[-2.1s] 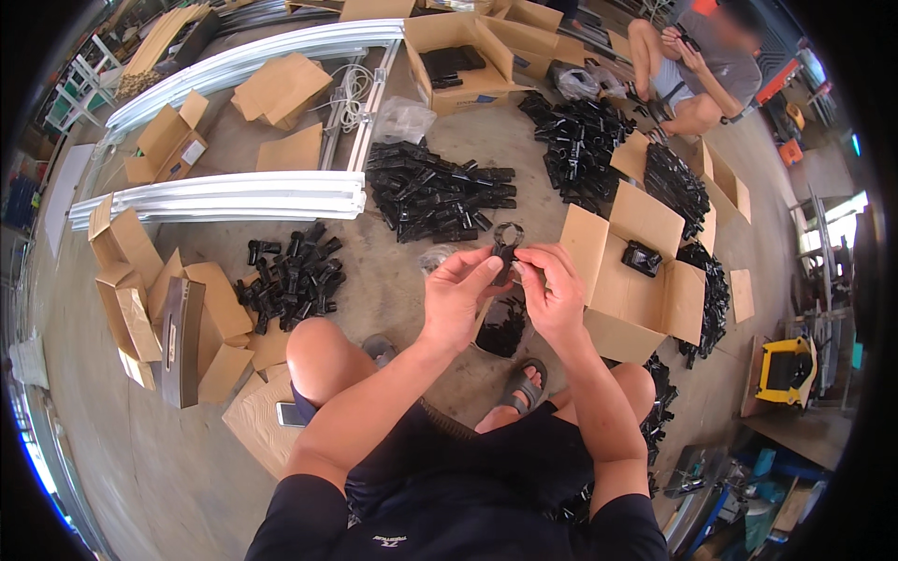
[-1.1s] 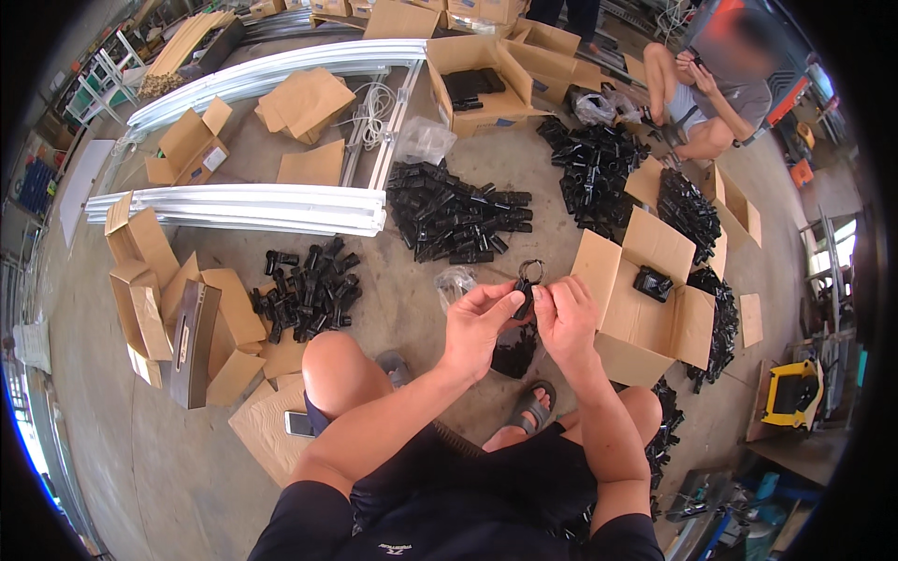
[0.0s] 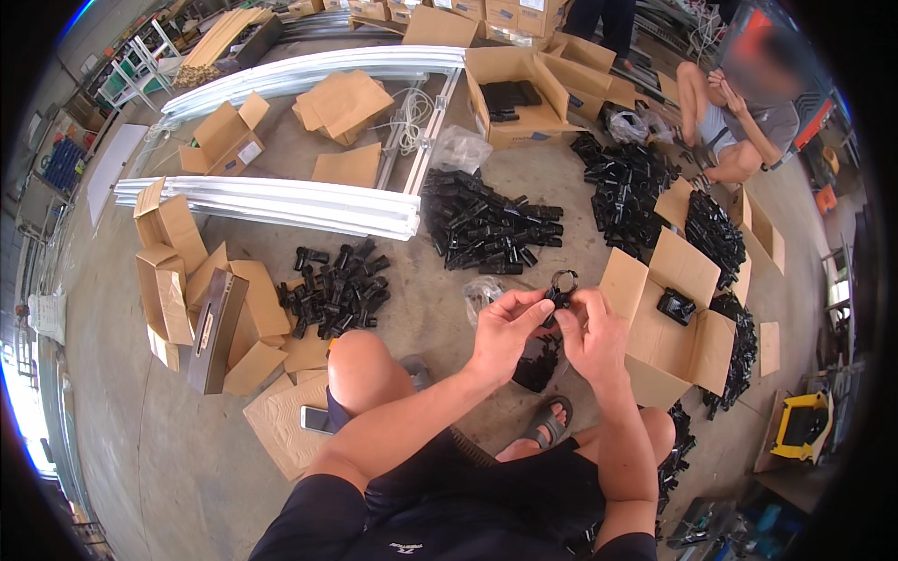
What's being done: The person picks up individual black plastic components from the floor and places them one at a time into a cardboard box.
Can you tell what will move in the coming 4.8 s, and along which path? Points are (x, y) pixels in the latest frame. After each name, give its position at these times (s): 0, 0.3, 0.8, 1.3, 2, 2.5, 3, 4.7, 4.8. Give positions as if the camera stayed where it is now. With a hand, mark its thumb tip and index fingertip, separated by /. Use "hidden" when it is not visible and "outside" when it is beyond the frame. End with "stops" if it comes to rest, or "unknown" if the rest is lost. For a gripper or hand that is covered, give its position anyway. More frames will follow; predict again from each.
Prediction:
left hand: (546, 305)/(547, 296) (542, 308)/(545, 300) (539, 306)/(545, 299) (536, 302)/(540, 297) (537, 308)/(541, 300) (544, 309)/(547, 303) (556, 311)/(558, 301) (526, 306)/(535, 306) (530, 338)/(533, 336)
right hand: (569, 304)/(576, 312) (566, 305)/(575, 312) (563, 309)/(574, 310) (559, 306)/(572, 314) (555, 308)/(568, 309) (564, 303)/(572, 303) (578, 306)/(581, 308) (674, 298)/(675, 305) (665, 309)/(668, 312)

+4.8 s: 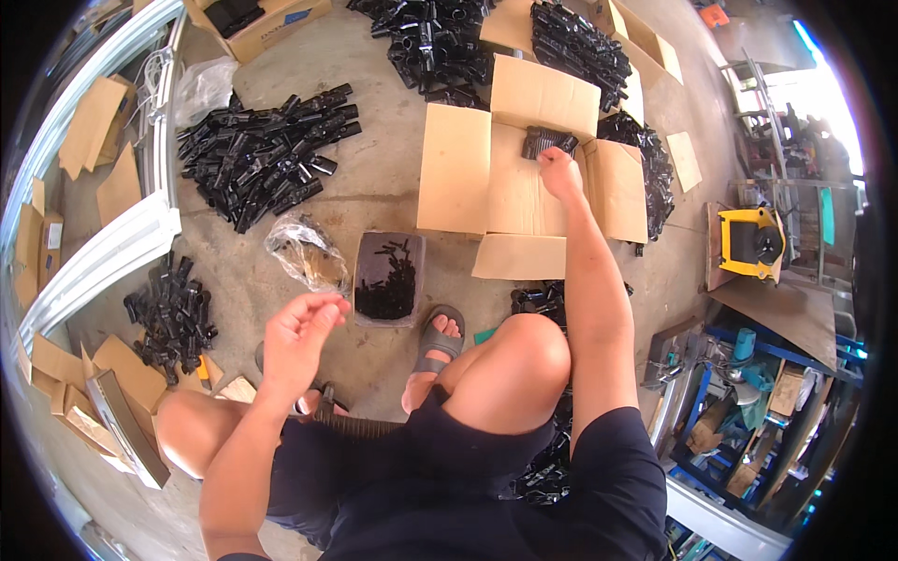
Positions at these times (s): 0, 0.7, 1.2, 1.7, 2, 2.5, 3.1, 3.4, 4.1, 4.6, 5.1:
black plastic pipe clamp: (533, 144) (520, 146) (348, 253) (283, 302) (289, 300) (283, 283) (308, 321) (311, 325) (321, 330) (321, 305) (290, 272)
left hand: (331, 306)/(339, 296) (356, 308)/(357, 297) (325, 303)/(347, 272) (252, 309)/(269, 291) (258, 311)/(275, 288) (290, 303)/(302, 276) (318, 344)/(314, 299) (322, 351)/(319, 308) (331, 357)/(329, 315) (323, 341)/(301, 291) (295, 301)/(252, 261)
right hand: (539, 158)/(544, 158) (523, 155)/(529, 162) (379, 248)/(395, 275) (315, 312)/(300, 284) (317, 300)/(306, 285) (303, 324)/(301, 284) (317, 350)/(311, 309) (317, 352)/(307, 313) (321, 354)/(307, 316) (319, 310)/(323, 272) (383, 260)/(385, 257)

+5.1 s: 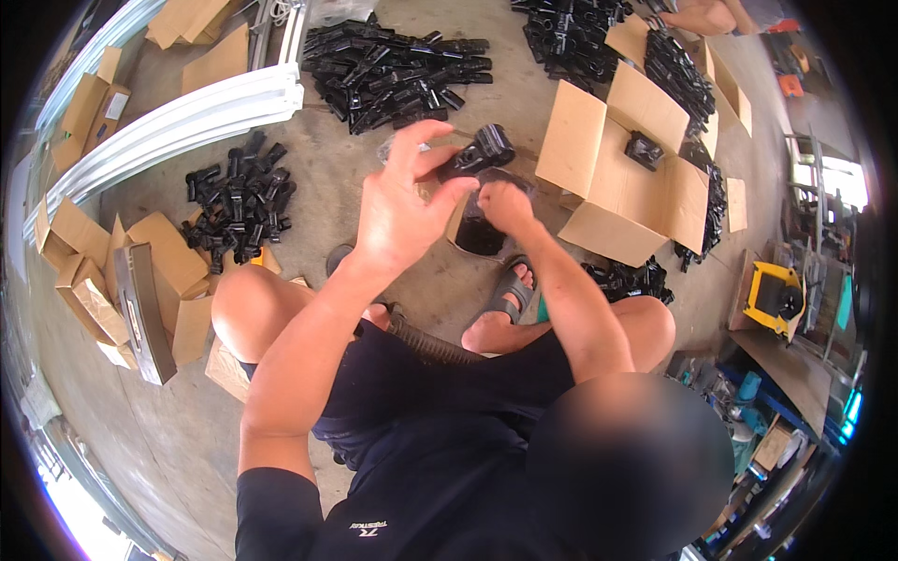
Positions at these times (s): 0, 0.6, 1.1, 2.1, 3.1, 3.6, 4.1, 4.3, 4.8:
black plastic pipe clamp: (477, 153) (456, 158) (485, 167) (475, 162) (403, 117) (429, 120) (487, 153) (496, 149) (496, 142)
left hand: (468, 182)/(443, 131) (440, 186)/(449, 116) (470, 196)/(487, 125) (457, 187)/(465, 136) (399, 133)/(397, 116) (415, 139)/(418, 121) (467, 165)/(470, 145) (473, 163)/(477, 143) (479, 158)/(481, 140)
right hand: (485, 199)/(485, 198) (488, 183)/(489, 179) (494, 171)/(496, 161) (495, 162)/(500, 148) (424, 185)/(427, 185) (479, 136)/(479, 120) (511, 171)/(513, 157) (515, 167)/(521, 157) (516, 160)/(526, 163)

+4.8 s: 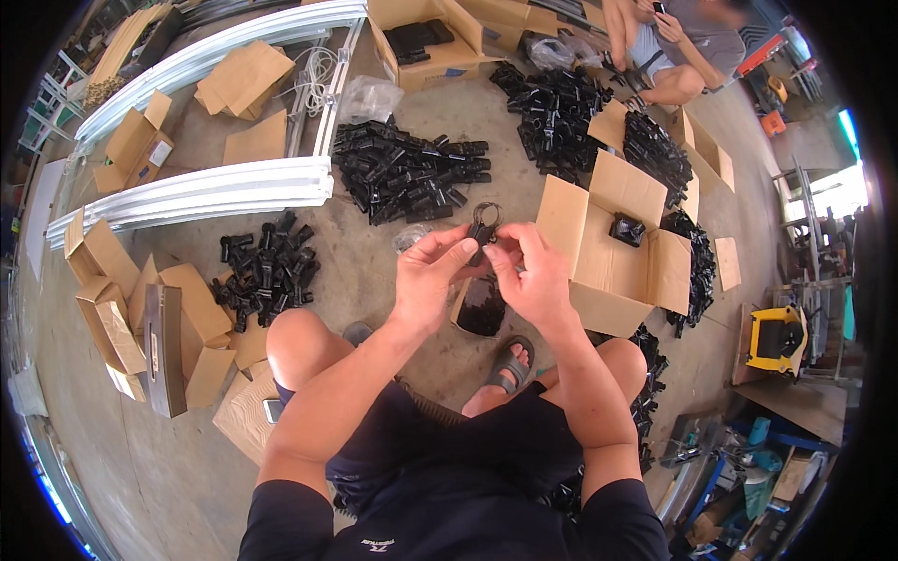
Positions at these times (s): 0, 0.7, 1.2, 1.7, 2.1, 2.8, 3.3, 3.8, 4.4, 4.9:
black plastic pipe clamp: (483, 231) (481, 232) (486, 235) (486, 234) (486, 232) (488, 236) (499, 236) (293, 165) hidden hidden
left hand: (470, 244)/(472, 230) (470, 244)/(472, 229) (473, 246)/(474, 232) (472, 244)/(474, 231) (472, 243)/(475, 229) (470, 245)/(474, 232) (483, 247)/(488, 233) (282, 190)/(286, 171) (271, 306)/(285, 296) (231, 316)/(272, 291)
right hand: (497, 244)/(505, 246) (496, 243)/(505, 244) (500, 239)/(508, 240) (497, 240)/(506, 239) (495, 241)/(506, 241) (499, 245)/(509, 252) (506, 247)/(513, 251) (497, 257)/(508, 270) (543, 293)/(553, 288) (622, 242)/(626, 239)

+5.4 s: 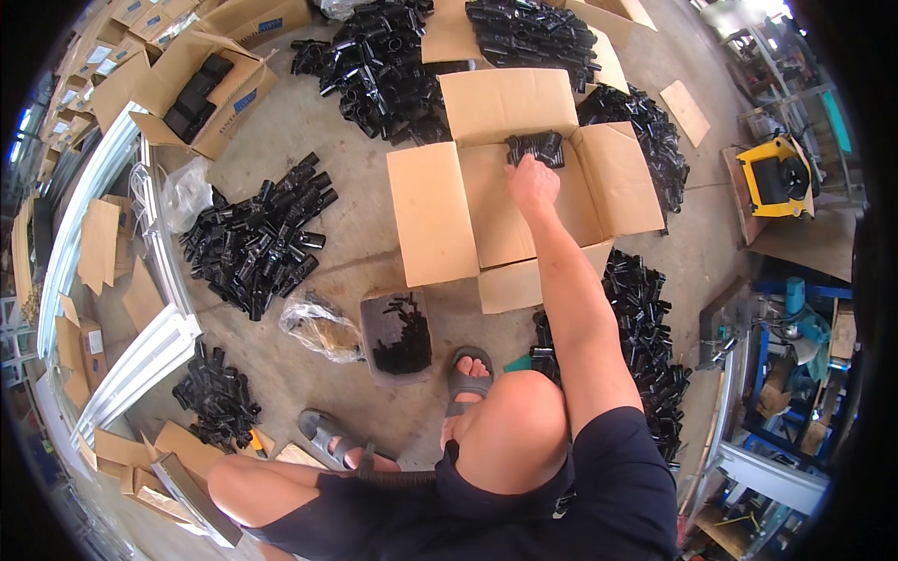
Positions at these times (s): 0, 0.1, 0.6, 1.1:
black plastic pipe clamp: (518, 150) (515, 152) (412, 224) (294, 422)
right hand: (512, 166)/(524, 170) (514, 165)/(522, 174) (425, 226)/(434, 250) (316, 431)/(300, 410)

